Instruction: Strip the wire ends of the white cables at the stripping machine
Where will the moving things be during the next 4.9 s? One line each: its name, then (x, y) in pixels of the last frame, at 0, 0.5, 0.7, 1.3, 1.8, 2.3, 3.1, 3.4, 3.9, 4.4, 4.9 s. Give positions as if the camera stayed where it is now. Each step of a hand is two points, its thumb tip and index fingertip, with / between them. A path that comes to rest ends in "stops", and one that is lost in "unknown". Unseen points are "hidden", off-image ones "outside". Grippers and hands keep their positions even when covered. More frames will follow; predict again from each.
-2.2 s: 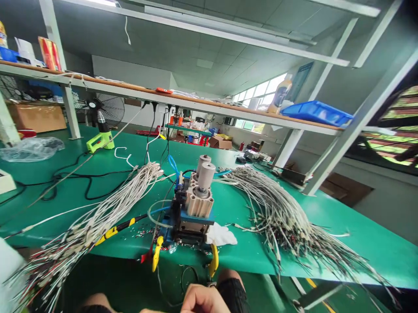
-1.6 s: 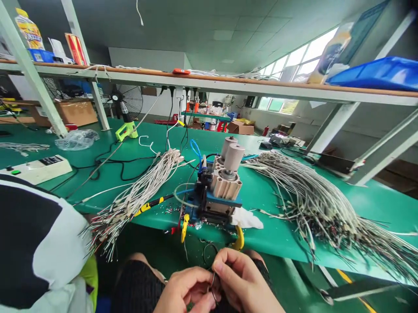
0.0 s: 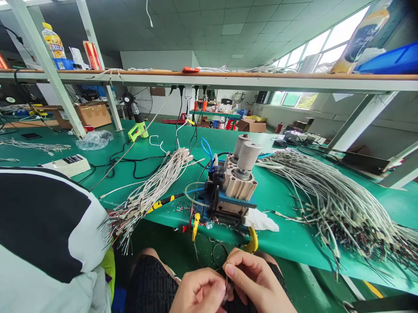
white cable with thin wire ends: (227, 283) (224, 286) (224, 286) (227, 289) (224, 265) (222, 248) (219, 245) (218, 253) stops
left hand: (225, 280)/(231, 298) (228, 288)/(224, 297) (227, 290)/(228, 301) (225, 295)/outside (229, 263)/(234, 285) (229, 226)/(229, 240) (226, 215)/(224, 226) (227, 214)/(225, 228) (224, 215)/(221, 227) (224, 215)/(221, 227) (223, 214)/(219, 225)
right hand: (224, 262)/(227, 279) (219, 275)/(222, 285) (221, 272)/(224, 287) (225, 275)/(232, 288) (222, 245)/(226, 261) (229, 235)/(225, 233) (223, 230)/(224, 223) (226, 229)/(225, 224) (223, 228)/(220, 219) stops

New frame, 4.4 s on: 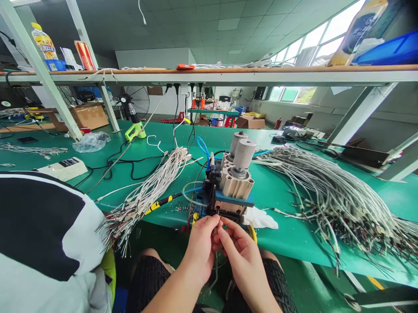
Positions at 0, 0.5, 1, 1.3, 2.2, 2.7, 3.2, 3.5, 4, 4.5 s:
white cable with thin wire ends: (217, 256) (215, 257) (215, 256) (216, 255) (215, 256) (222, 248) (224, 264) (221, 260) (219, 257) (218, 253)
left hand: (221, 214)/(218, 227) (220, 214)/(216, 225) (221, 214)/(217, 225) (221, 214)/(218, 225) (220, 214)/(217, 225) (223, 240)/(224, 261) (224, 263)/(227, 274) (222, 264)/(227, 274) (223, 263)/(225, 274) (218, 257)/(217, 276)
right hand: (219, 227)/(217, 219) (219, 227)/(216, 219) (219, 227)/(217, 219) (219, 227)/(217, 218) (218, 226)/(215, 217) (228, 243)/(218, 238) (229, 248)/(223, 258) (228, 252)/(218, 255) (222, 257)/(220, 268) (216, 256)/(212, 263)

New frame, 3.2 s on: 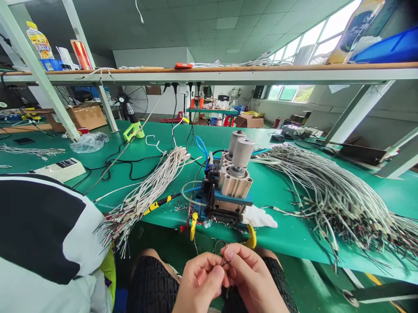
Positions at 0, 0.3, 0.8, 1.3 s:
white cable with thin wire ends: (223, 263) (221, 259) (219, 256) (218, 252)
left hand: (223, 262)/(227, 273) (222, 263)/(227, 273) (223, 262)/(224, 273) (217, 256)/(216, 275)
right hand: (228, 247)/(223, 257) (227, 251)/(218, 254) (221, 256)/(220, 267) (216, 255)/(212, 262)

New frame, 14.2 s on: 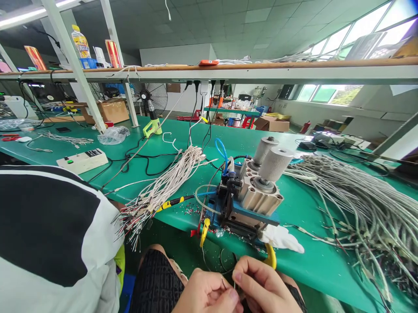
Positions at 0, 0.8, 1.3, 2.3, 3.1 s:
white cable with thin wire ends: (234, 285) (231, 273) (232, 269) (232, 262) (233, 263)
left hand: (242, 292)/(239, 309) (241, 274)/(233, 298) (240, 271)/(236, 296) (237, 228)/(239, 245) (237, 225)/(239, 241)
right hand: (232, 268)/(236, 286) (229, 265)/(231, 283) (231, 260)/(235, 278) (234, 241)/(230, 238) (236, 239)/(230, 237)

